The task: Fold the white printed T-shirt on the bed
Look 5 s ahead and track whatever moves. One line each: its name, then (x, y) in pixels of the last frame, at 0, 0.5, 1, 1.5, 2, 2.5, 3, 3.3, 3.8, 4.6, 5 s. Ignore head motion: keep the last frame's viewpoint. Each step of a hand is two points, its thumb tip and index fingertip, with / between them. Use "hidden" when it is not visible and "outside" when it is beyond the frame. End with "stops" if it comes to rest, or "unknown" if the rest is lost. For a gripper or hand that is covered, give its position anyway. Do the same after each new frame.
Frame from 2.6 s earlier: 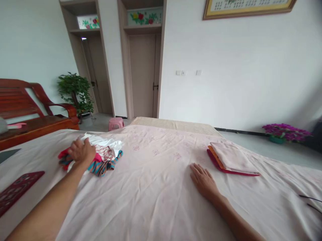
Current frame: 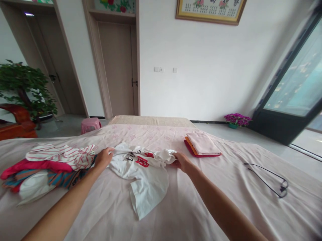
white printed T-shirt: (143, 171) (146, 166) (148, 114) (146, 149) (147, 151) (143, 165) (147, 164) (145, 164) stops
left hand: (113, 152)/(115, 151) (115, 148)/(113, 149) (110, 111)/(110, 110) (114, 155)/(113, 154) (114, 161)/(113, 157) (104, 179)/(103, 178) (142, 166)/(141, 158) (150, 164)/(147, 155) (139, 154)/(136, 148) (148, 147)/(148, 142) (136, 145)/(135, 141)
right hand: (172, 154)/(171, 154) (173, 146)/(173, 149) (188, 109)/(186, 107) (181, 153)/(179, 152) (184, 162)/(183, 153) (192, 184)/(186, 181) (183, 162)/(181, 158) (174, 156)/(172, 152) (162, 160)/(162, 151) (162, 160)/(162, 151) (154, 154)/(155, 147)

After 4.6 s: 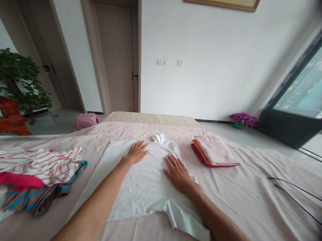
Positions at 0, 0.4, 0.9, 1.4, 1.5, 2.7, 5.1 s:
left hand: (148, 151)/(148, 144) (133, 149)/(132, 143) (125, 149)/(123, 143) (139, 169)/(136, 159) (140, 175)/(136, 163) (99, 204)/(103, 185) (79, 202)/(86, 187)
right hand: (165, 170)/(166, 158) (156, 163)/(157, 152) (169, 150)/(172, 143) (147, 173)/(150, 159) (145, 181)/(147, 166) (198, 204)/(192, 186) (200, 200)/(198, 184)

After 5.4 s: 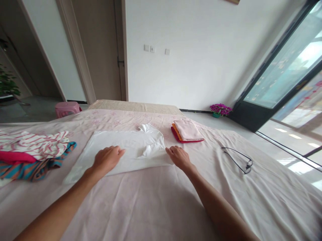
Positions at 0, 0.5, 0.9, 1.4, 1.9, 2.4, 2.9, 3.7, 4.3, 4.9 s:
white printed T-shirt: (126, 151) (121, 153) (120, 154) (120, 153) (120, 153) stops
left hand: (123, 150)/(119, 156) (147, 147)/(146, 140) (146, 146)/(144, 141) (143, 150)/(144, 142) (152, 161)/(156, 161) (151, 160)/(154, 152) (151, 160)/(149, 150) (147, 164)/(147, 152) (76, 169)/(75, 168) (73, 167)/(76, 164)
right hand: (168, 148)/(170, 155) (165, 151)/(164, 151) (166, 150)/(166, 150) (167, 153)/(167, 150) (162, 143)/(163, 146) (158, 142)/(160, 144) (152, 148)/(149, 143) (153, 154)/(153, 145) stops

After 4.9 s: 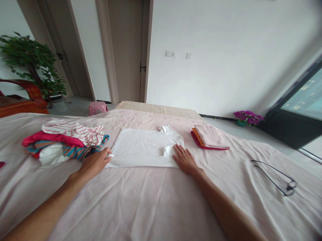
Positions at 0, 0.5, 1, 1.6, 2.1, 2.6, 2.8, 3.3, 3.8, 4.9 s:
left hand: (110, 156)/(110, 154) (123, 158)/(124, 157) (123, 161)/(125, 150) (104, 155)/(100, 159) (105, 165)/(104, 164) (107, 164)/(104, 164) (107, 164)/(103, 166) (109, 165)/(105, 166) (102, 162)/(98, 166) (119, 155)/(118, 152)
right hand: (174, 156)/(174, 147) (164, 151)/(163, 151) (164, 152)/(165, 154) (163, 153)/(161, 149) (161, 155)/(157, 151) stops

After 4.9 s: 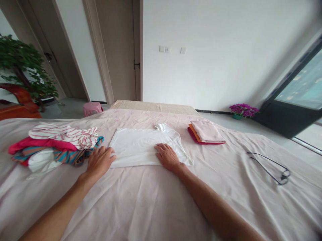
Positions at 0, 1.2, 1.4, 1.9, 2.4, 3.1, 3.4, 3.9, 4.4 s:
white printed T-shirt: (142, 147) (144, 146) (144, 146) (144, 146) (145, 152) (139, 153) stops
left hand: (114, 156)/(113, 153) (131, 161)/(135, 152) (132, 166)/(137, 154) (114, 163)/(121, 160) (104, 168)/(113, 167) (167, 154)/(162, 157) (164, 153)/(163, 151) (169, 157)/(174, 153) (169, 163)/(169, 150)
right hand: (157, 153)/(154, 148) (159, 151)/(158, 142) (164, 152)/(165, 143) (181, 161)/(177, 155) (192, 171)/(181, 168) (179, 149)/(180, 150) (181, 147)/(181, 145) (182, 148)/(181, 142) (175, 153)/(176, 144)

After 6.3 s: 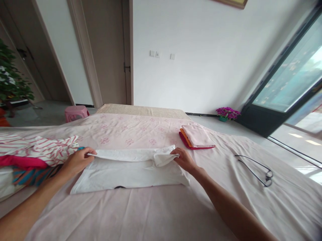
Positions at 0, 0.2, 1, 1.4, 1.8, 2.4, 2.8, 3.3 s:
right hand: (174, 158)/(171, 157) (175, 163)/(172, 164) (183, 157)/(177, 149) (177, 150)/(173, 147) (177, 148)/(173, 147) (178, 169)/(172, 166) (178, 164)/(171, 162) (177, 167)/(169, 163)

